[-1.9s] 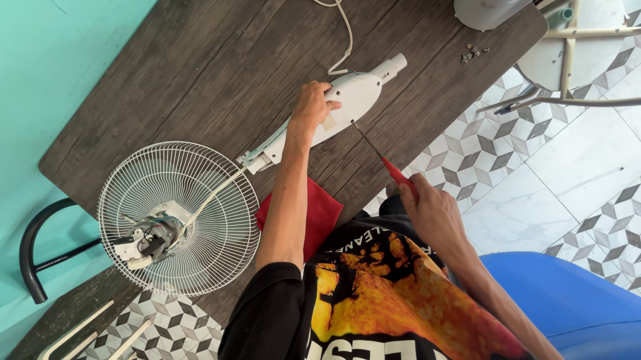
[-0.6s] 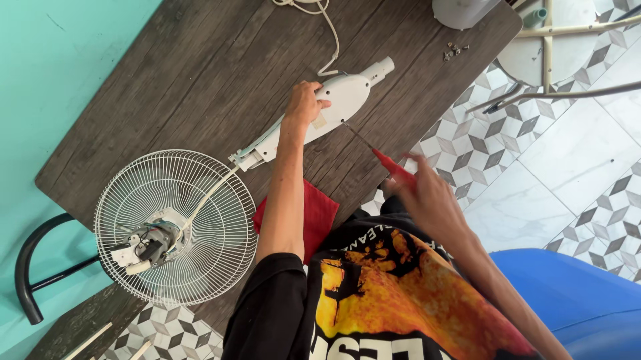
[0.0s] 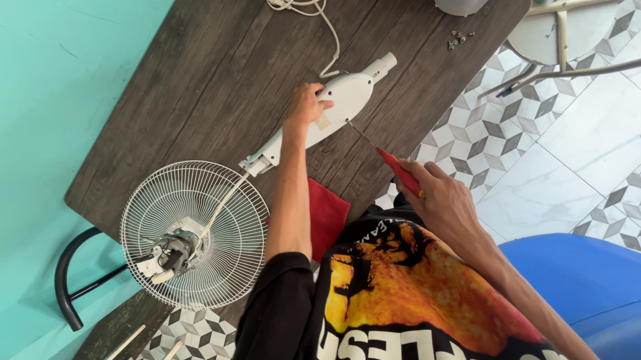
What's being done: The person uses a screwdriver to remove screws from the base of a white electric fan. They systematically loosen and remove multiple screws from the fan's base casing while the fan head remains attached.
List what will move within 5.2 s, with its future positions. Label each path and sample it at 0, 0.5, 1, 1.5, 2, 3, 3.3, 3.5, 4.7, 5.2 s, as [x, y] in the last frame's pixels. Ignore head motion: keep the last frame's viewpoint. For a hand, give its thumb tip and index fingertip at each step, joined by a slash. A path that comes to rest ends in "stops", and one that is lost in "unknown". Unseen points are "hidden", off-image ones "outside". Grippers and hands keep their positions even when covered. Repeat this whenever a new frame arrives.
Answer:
red-handled screwdriver: [384, 155] [377, 153] [382, 136] [385, 134] [386, 140] [386, 136] [387, 133] [386, 140] [387, 161] [381, 167]
left hand: [332, 105]/[322, 89] [324, 108]/[316, 90] [300, 96]/[289, 89] [327, 136]/[315, 85] [327, 135]/[315, 86] [328, 132]/[313, 84] [327, 133]/[313, 84] [326, 134]/[316, 84] [327, 130]/[330, 83] [324, 131]/[331, 85]
right hand: [399, 189]/[404, 164] [392, 168]/[400, 166] [401, 146]/[409, 141] [401, 157]/[408, 151] [402, 152]/[426, 167] [404, 151]/[421, 158] [401, 158]/[413, 141] [406, 153]/[415, 151] [401, 192]/[414, 182] [406, 185]/[390, 200]

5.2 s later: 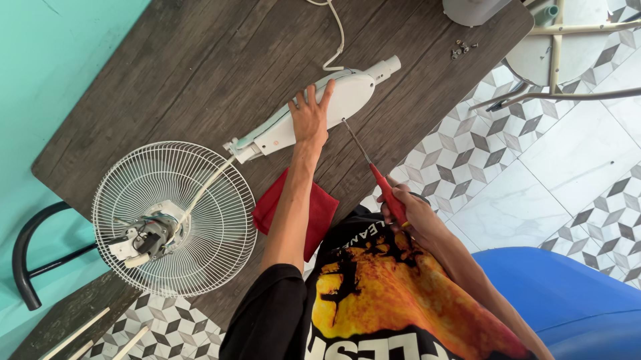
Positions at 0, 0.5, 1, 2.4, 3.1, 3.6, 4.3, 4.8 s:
white fan base casing: [317, 114] [318, 113] [318, 112] [333, 132] [339, 114] [339, 112] [341, 123] [342, 126]
red-handled screwdriver: [375, 170] [384, 169] [390, 167] [398, 118] [394, 80] stops
left hand: [319, 126]/[330, 80] [321, 127]/[328, 79] [326, 131]/[323, 77] [350, 146]/[334, 95] [346, 91]/[334, 84] [345, 81]/[340, 81] [369, 86]/[357, 65] [383, 79]/[367, 65]
right hand: [398, 189]/[381, 203] [389, 198]/[401, 188] [403, 177]/[387, 186] [386, 133]/[405, 122] [350, 97]/[352, 89] [353, 93]/[360, 81] [381, 70]/[377, 66] [387, 58]/[378, 65]

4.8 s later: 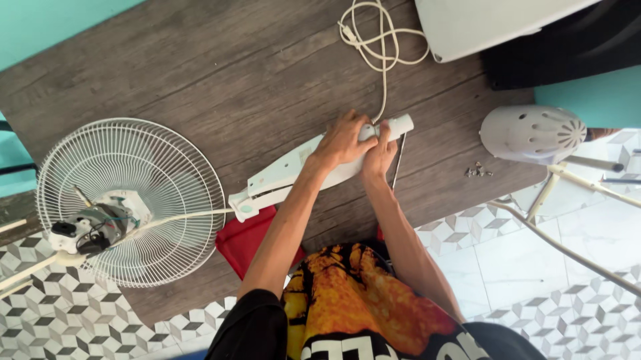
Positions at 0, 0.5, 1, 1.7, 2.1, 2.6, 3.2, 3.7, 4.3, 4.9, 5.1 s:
white fan base casing: [320, 166] [323, 170] [322, 168] [321, 175] [318, 181] [318, 183] [316, 182] [313, 180] stops
red-handled screwdriver: [394, 183] [394, 183] [394, 183] [399, 223] [443, 257] [439, 290] [432, 284] [429, 268] [420, 258] [427, 263] [425, 261]
left hand: [376, 144]/[367, 122] [369, 168]/[366, 127] [376, 160]/[377, 136] [367, 171]/[368, 130] [366, 184]/[373, 150] [366, 184]/[370, 150] [366, 185]/[369, 150] [363, 185]/[366, 153] [360, 178]/[368, 155] stops
right hand: [387, 126]/[376, 127] [387, 124]/[382, 126] [388, 121]/[383, 121] [383, 202]/[405, 200] [431, 233]/[423, 229] [428, 255]/[412, 257] [429, 244]/[411, 248] [427, 232]/[411, 238] [419, 230]/[409, 237] [420, 232]/[403, 235] [417, 233]/[409, 235]

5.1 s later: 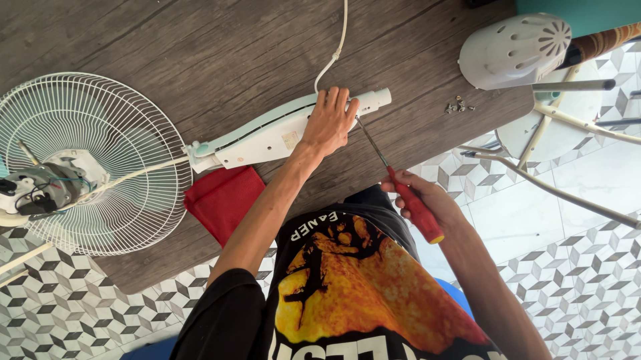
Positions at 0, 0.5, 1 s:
red-handled screwdriver: [391, 173] [392, 169] [395, 112]
right hand: [402, 177]/[394, 181] [428, 194]/[406, 173] [406, 116]/[433, 98]

